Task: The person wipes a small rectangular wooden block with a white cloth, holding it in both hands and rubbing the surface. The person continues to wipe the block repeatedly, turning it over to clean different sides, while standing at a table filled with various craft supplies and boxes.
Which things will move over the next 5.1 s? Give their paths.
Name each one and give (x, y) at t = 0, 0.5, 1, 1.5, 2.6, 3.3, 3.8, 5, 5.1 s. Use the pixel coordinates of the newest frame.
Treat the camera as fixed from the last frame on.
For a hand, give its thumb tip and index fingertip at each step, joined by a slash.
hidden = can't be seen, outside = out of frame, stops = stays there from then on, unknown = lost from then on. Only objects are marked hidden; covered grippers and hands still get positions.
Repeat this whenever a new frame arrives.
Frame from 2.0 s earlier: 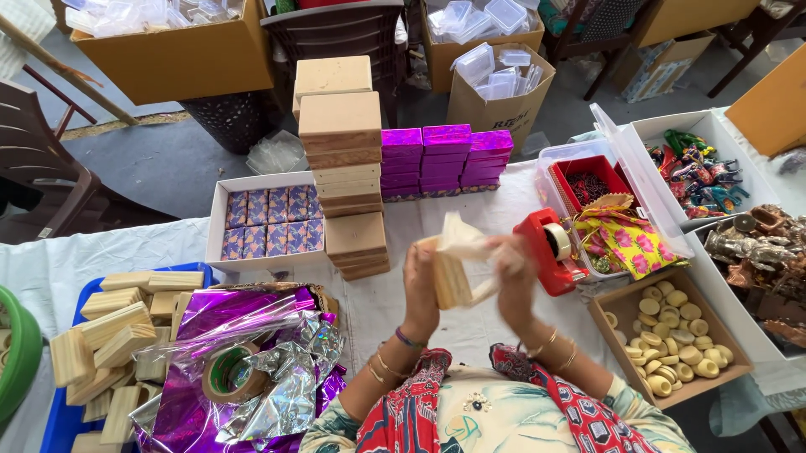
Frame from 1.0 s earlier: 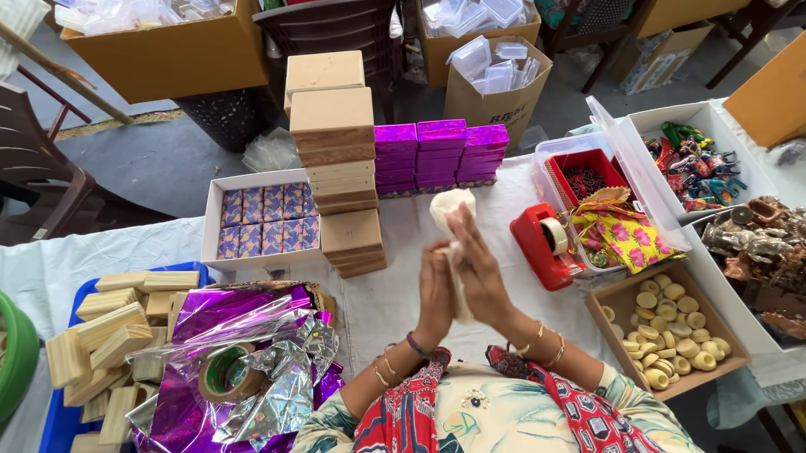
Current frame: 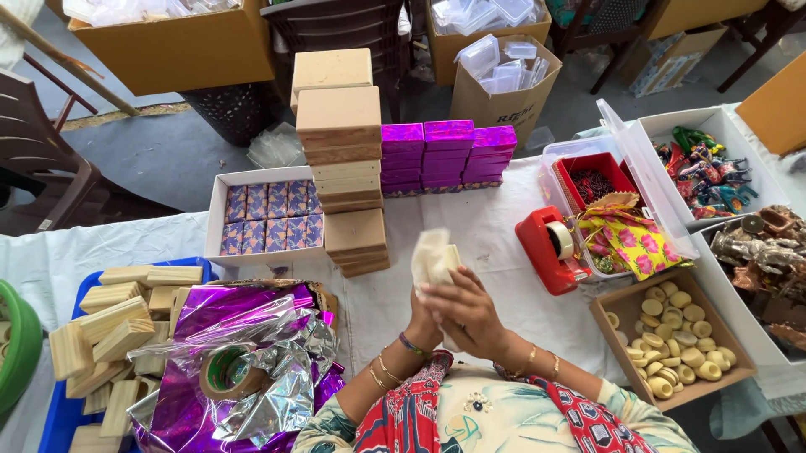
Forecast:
small rectangular wooden block: (448, 262) (437, 267) (460, 277) (465, 282) (439, 261) (451, 262) (450, 267) (466, 300) (465, 301)
white cloth: (432, 262) (471, 323) (471, 310) (477, 310) (440, 285) (448, 283) (456, 304) (461, 277) (460, 276)
left hand: (423, 267)/(452, 262) (415, 256)/(415, 238) (454, 273)/(465, 254) (463, 274)/(480, 259) (413, 257)/(434, 239) (425, 257)/(446, 243) (424, 255)/(443, 241) (446, 268)/(464, 255) (444, 266)/(464, 252)
right hand: (436, 314)/(423, 297) (454, 275)/(457, 262) (462, 278)/(473, 258) (460, 272)/(459, 236) (447, 316)/(449, 306) (439, 301)/(447, 289) (445, 300)/(451, 288) (450, 268)/(446, 234) (451, 266)/(449, 233)

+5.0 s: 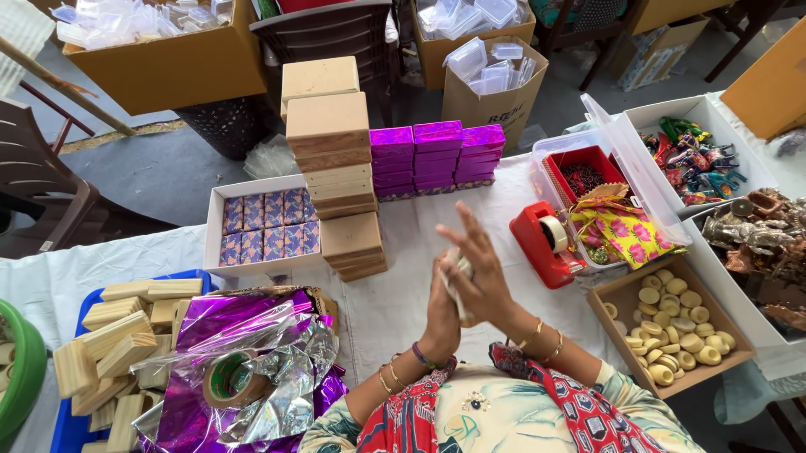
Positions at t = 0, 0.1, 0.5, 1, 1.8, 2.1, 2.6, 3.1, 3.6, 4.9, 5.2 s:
small rectangular wooden block: (461, 294) (460, 296) (459, 296) (462, 296) (447, 283) (424, 263) (423, 260) (422, 269) (432, 271) (424, 257) (438, 286)
white cloth: (455, 272) (454, 271) (448, 270) (443, 261) (453, 268) (439, 294) (435, 292) (425, 257) (435, 262) (424, 276) (437, 255)
left hand: (440, 265)/(458, 251) (439, 263)/(458, 248) (432, 270)/(439, 242) (429, 269)/(442, 250) (432, 266)/(446, 251) (418, 257)/(422, 240) (419, 258)/(426, 254) (402, 257)/(425, 251) (411, 260)/(445, 262) (385, 262)/(415, 248) (408, 267)/(442, 254)
right hand: (443, 263)/(438, 230) (444, 261)/(441, 230) (437, 259)/(429, 227) (434, 253)/(427, 222) (453, 253)/(444, 225) (443, 284)/(430, 256) (441, 281)/(435, 247) (433, 286)/(424, 259) (435, 280)/(430, 267) (429, 303)/(412, 278) (444, 262)/(428, 236)

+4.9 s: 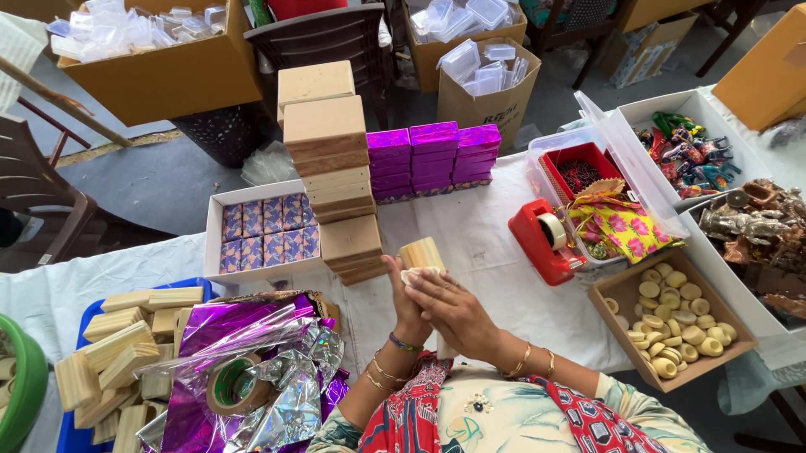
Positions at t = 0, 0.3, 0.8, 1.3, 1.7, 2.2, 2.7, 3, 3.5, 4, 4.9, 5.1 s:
small rectangular wooden block: (423, 260) (437, 289) (453, 304) (435, 268) (434, 273) (440, 275) (424, 268) (450, 287) (460, 298) (437, 274) (418, 271) (448, 296)
white cloth: (423, 279) (436, 257) (458, 307) (447, 320) (440, 261) (459, 303) (443, 330) (440, 259) (439, 262) (434, 254) (435, 297) (412, 257)
left hand: (385, 266)/(413, 252) (407, 270)/(440, 257) (420, 272)/(445, 251) (424, 259)/(433, 247) (439, 268)/(440, 253) (441, 268)/(438, 256) (422, 261)/(417, 250) (459, 276)/(450, 265) (460, 281)/(456, 269) (436, 267)/(438, 257) (406, 264)/(410, 252) (430, 279)/(433, 267)
right hand: (429, 306)/(412, 281) (443, 265)/(427, 239) (433, 271)/(425, 245) (459, 276)/(452, 254) (449, 268)/(447, 239) (452, 263)/(442, 240) (442, 289)/(443, 251) (459, 248)/(445, 225) (463, 244)/(444, 235) (453, 261)/(444, 240) (439, 274)/(431, 252) (454, 241)/(428, 237)

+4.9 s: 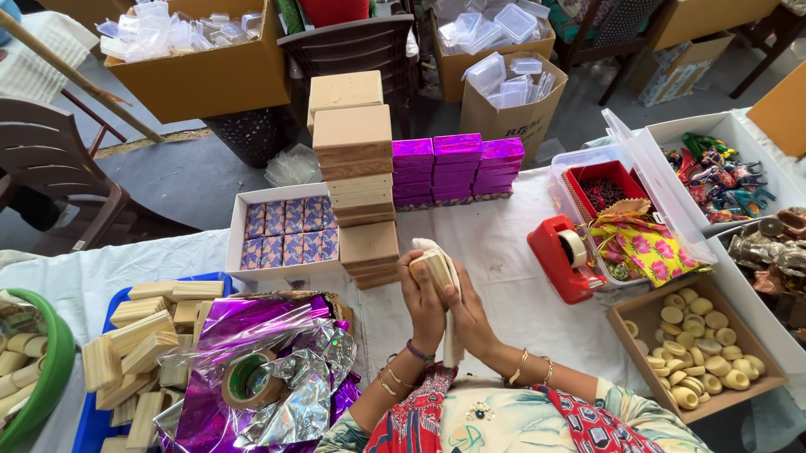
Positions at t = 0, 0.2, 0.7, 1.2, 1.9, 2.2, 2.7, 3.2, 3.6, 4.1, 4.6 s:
small rectangular wooden block: (433, 276) (461, 302) (426, 282) (468, 310) (448, 295) (469, 319) (459, 324) (438, 303) (432, 291) (429, 288) (435, 284)
white cloth: (448, 302) (428, 261) (462, 301) (475, 290) (475, 351) (484, 294) (440, 268) (452, 302) (448, 314) (451, 310) (463, 301)
left hand: (421, 268)/(426, 257) (444, 284)/(448, 273) (398, 263)/(407, 254) (463, 288)/(465, 277) (453, 287)/(455, 275) (482, 299)/(472, 285) (442, 299)/(447, 289) (433, 295)/(433, 278) (410, 288)/(423, 274) (409, 294)/(421, 273) (435, 285)/(427, 269)
right hand: (454, 280)/(447, 258) (470, 248)/(444, 243) (453, 312)/(452, 290) (466, 252)/(466, 235) (459, 302)/(451, 258) (510, 250)/(490, 229) (459, 284)/(450, 250) (452, 310)/(456, 298) (453, 324)/(443, 281) (447, 316)/(451, 275) (456, 307)/(450, 278)

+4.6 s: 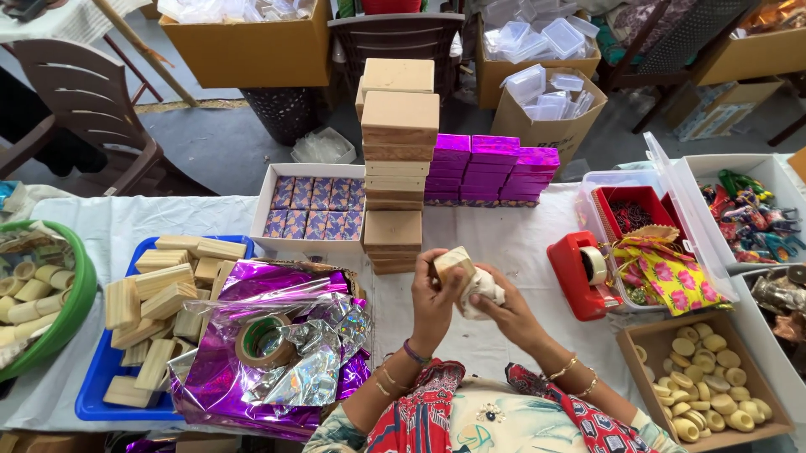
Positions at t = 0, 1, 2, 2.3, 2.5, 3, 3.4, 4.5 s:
small rectangular wooden block: (455, 272) (470, 293) (513, 320) (507, 320) (493, 311) (483, 300) (488, 310) (497, 312)
white cloth: (480, 292) (479, 274) (507, 272) (500, 284) (491, 297) (486, 295) (488, 283) (502, 265)
left hand: (457, 271)/(449, 256) (449, 282)/(472, 271) (499, 293)/(516, 285) (490, 294)/(508, 284) (481, 283)/(502, 276) (475, 282)/(491, 275) (478, 282)/(497, 280) (493, 295)/(499, 287)
right hand: (473, 297)/(469, 269) (485, 313)/(469, 283) (512, 282)/(506, 246) (508, 295)/(494, 263) (501, 308)/(492, 271) (492, 311)/(484, 274) (495, 299)/(487, 262) (501, 278)/(519, 228)

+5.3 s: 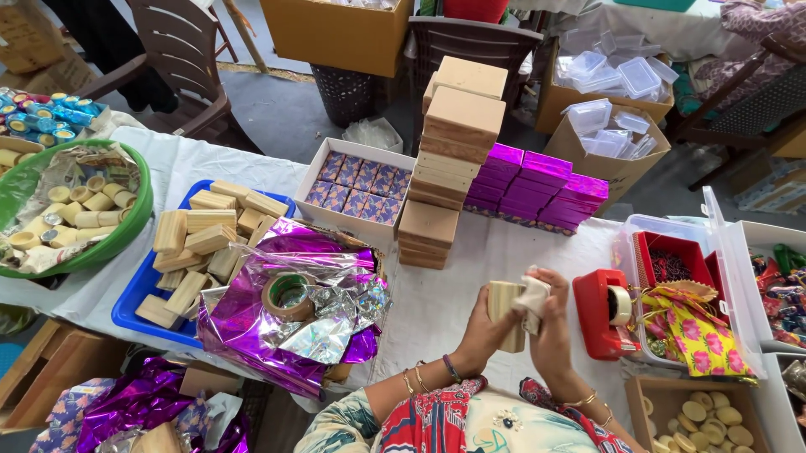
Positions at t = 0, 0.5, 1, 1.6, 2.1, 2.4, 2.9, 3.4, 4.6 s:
small rectangular wooden block: (505, 315) (499, 303) (497, 305) (495, 311) (513, 329) (516, 310) (531, 340) (533, 344) (502, 318)
white cloth: (531, 301) (512, 315) (508, 323) (508, 321) (529, 310) (524, 336) (547, 317) (554, 311) (519, 324)
left hand: (521, 314)/(509, 290) (482, 281)/(501, 283) (484, 283)/(500, 287) (480, 289)/(499, 292) (500, 297)/(516, 303) (504, 286)/(519, 293) (519, 309)/(537, 314) (519, 310)/(532, 316) (486, 298)/(500, 297)
right hand: (557, 296)/(538, 284) (512, 328)/(511, 306) (507, 334)/(507, 314) (505, 334)/(505, 313) (526, 322)/(526, 302) (527, 346)/(524, 327) (546, 330)/(544, 314) (544, 321)/(545, 307) (513, 336)/(511, 320)

